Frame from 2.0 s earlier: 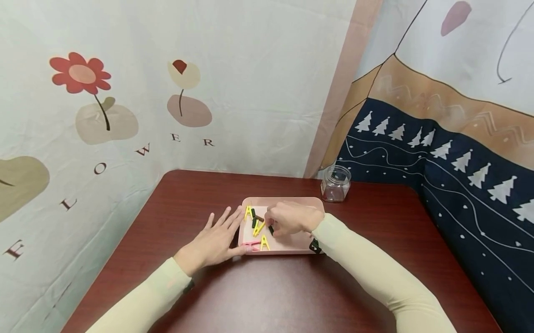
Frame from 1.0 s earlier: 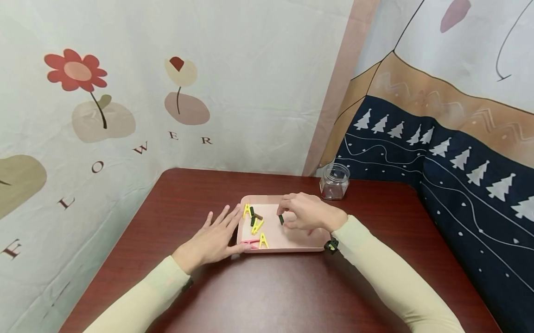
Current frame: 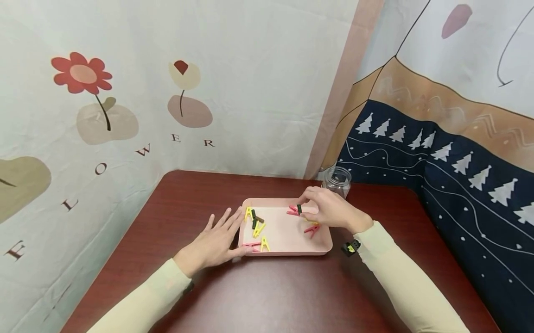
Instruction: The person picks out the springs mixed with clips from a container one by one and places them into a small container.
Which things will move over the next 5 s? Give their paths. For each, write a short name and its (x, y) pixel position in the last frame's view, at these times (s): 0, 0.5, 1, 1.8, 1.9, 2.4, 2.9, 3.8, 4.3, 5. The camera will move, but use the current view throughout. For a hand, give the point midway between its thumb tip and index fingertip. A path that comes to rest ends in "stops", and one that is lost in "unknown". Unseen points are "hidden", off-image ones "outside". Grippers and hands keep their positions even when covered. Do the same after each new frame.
dark green spring: (300, 209) (309, 202) (324, 190) (335, 174) (335, 174) (335, 174) (335, 174) hidden hidden hidden
right hand: (293, 211) (304, 206) (318, 192) (334, 174) (334, 174) (334, 173) (333, 173) (308, 180) (288, 187) (264, 203)

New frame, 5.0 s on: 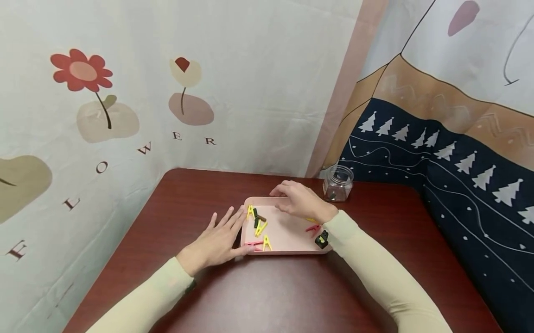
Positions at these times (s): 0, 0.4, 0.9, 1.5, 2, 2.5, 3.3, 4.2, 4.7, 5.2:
brown spring: (262, 218) (262, 218) (262, 218) (264, 219) (265, 219) (267, 216) (273, 208) (290, 198) (302, 193) (317, 187)
right hand: (267, 202) (258, 211) (256, 218) (256, 219) (259, 220) (260, 219) (267, 209) (283, 201) (295, 195) (310, 190)

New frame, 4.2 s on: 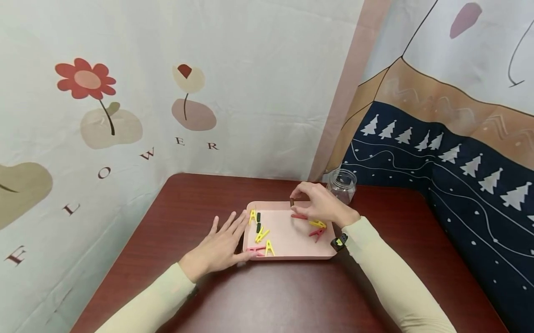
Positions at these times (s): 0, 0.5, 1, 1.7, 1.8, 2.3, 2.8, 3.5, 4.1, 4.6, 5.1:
brown spring: (292, 203) (304, 197) (319, 191) (339, 177) (340, 177) (340, 177) hidden hidden hidden hidden hidden
right hand: (285, 206) (297, 199) (313, 193) (335, 179) (336, 179) (339, 179) (338, 177) (316, 184) (275, 207) (256, 216) (252, 217)

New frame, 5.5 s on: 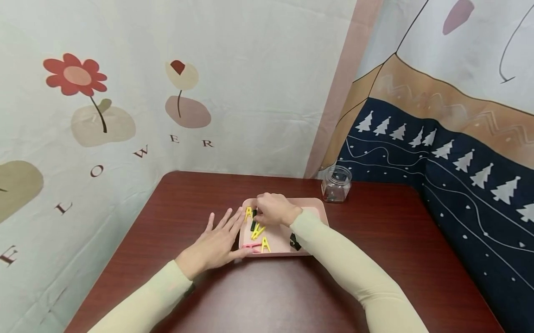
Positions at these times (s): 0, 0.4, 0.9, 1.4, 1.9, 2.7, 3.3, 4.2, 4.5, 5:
dark green spring: (255, 213) (256, 213) (258, 210) (263, 206) (272, 203) (295, 196) (318, 185) (335, 173) stops
right hand: (247, 216) (249, 215) (249, 212) (255, 207) (264, 205) (288, 199) (309, 187) (332, 174) stops

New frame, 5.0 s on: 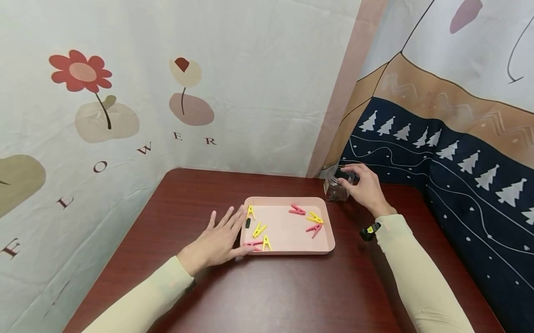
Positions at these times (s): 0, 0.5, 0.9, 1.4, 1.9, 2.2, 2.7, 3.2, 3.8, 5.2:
dark green spring: (248, 223) (248, 223) (248, 223) (248, 223) (248, 223) (248, 223) (248, 223) (248, 222) (249, 221) (271, 203)
right hand: (335, 175) (327, 179) (308, 189) (281, 205) (258, 213) (249, 218) (243, 225) (241, 224) (242, 224) (264, 206)

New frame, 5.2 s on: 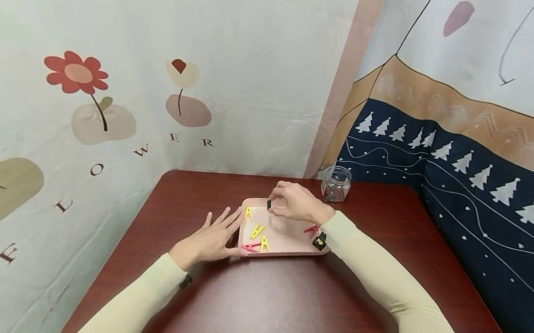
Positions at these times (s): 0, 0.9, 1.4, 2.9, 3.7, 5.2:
dark green spring: (269, 204) (313, 186) (335, 175) (337, 174) hidden hidden
right hand: (262, 207) (305, 188) (330, 178) (335, 176) (329, 178) (253, 255)

